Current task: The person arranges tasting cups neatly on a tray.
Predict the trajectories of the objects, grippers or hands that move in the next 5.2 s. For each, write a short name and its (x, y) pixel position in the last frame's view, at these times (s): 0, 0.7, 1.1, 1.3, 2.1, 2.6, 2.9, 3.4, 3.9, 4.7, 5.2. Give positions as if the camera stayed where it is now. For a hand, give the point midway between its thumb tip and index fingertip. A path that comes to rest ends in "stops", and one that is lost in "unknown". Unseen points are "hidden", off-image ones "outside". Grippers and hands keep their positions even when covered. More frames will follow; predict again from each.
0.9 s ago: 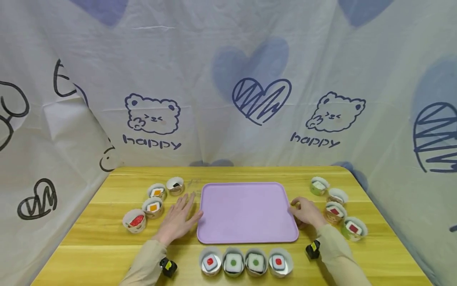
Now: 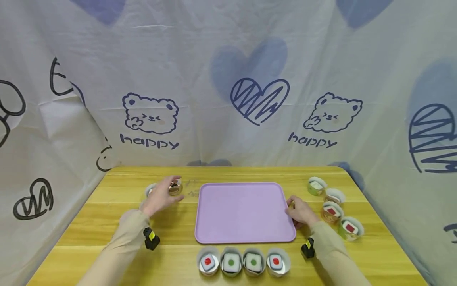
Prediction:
tasting cup with black-topped sushi: (174, 188) (174, 188) (174, 188) (175, 186) (176, 185) (177, 183) (180, 181) (188, 181) (198, 183) (209, 186) (211, 187)
left hand: (184, 184) (175, 183) (175, 184) (175, 185) (178, 183) (179, 178) (182, 177) (190, 178) (200, 182) (211, 183) (213, 184)

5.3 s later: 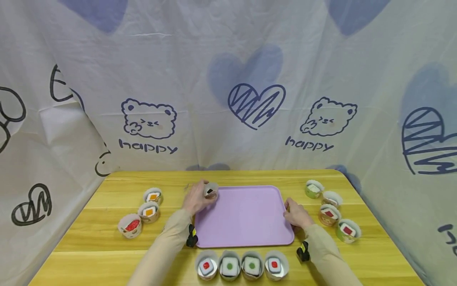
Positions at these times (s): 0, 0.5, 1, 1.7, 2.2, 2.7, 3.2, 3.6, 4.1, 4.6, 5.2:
left hand: (212, 188) (213, 190) (213, 190) (213, 191) (212, 189) (199, 179) (177, 174) (162, 181) (159, 188) (157, 191) (158, 192)

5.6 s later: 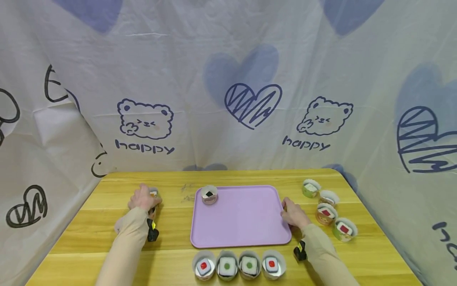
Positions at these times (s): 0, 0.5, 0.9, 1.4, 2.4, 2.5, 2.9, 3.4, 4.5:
tasting cup with orange-topped sushi: (152, 195) (154, 190) (162, 186) (173, 183) (201, 179) (204, 179) (218, 181) (226, 184) (230, 194)
left hand: (156, 193) (159, 190) (164, 184) (177, 180) (204, 178) (207, 178) (218, 179) (226, 182) (229, 190)

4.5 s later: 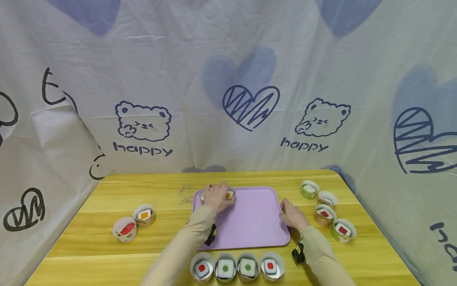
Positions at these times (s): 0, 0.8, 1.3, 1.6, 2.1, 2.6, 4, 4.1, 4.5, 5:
left hand: (227, 191) (228, 193) (227, 193) (225, 192) (213, 191) (200, 192) (159, 201) (158, 203) (157, 207) (154, 209)

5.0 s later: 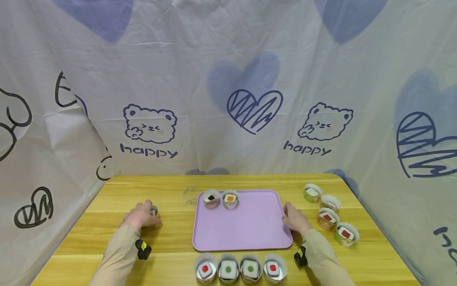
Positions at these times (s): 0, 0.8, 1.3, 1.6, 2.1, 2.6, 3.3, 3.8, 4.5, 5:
tasting cup with orange-topped sushi: (151, 214) (151, 214) (152, 210) (153, 206) (152, 202) (158, 199) (174, 199) (184, 197) (197, 195) (210, 195)
left hand: (158, 210) (156, 212) (154, 208) (156, 203) (155, 200) (160, 195) (177, 195) (188, 194) (200, 192) (213, 192)

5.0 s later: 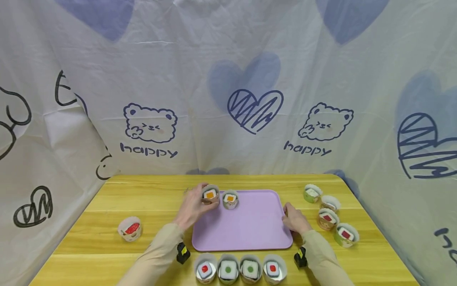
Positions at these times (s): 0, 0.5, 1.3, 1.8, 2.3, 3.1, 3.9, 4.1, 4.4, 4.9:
tasting cup with orange-topped sushi: (210, 195) (223, 195) (239, 194) (246, 195) stops
left hand: (213, 192) (225, 192) (240, 191) (247, 193) (249, 193) (250, 190) (235, 193) (224, 195) (207, 194) (182, 197)

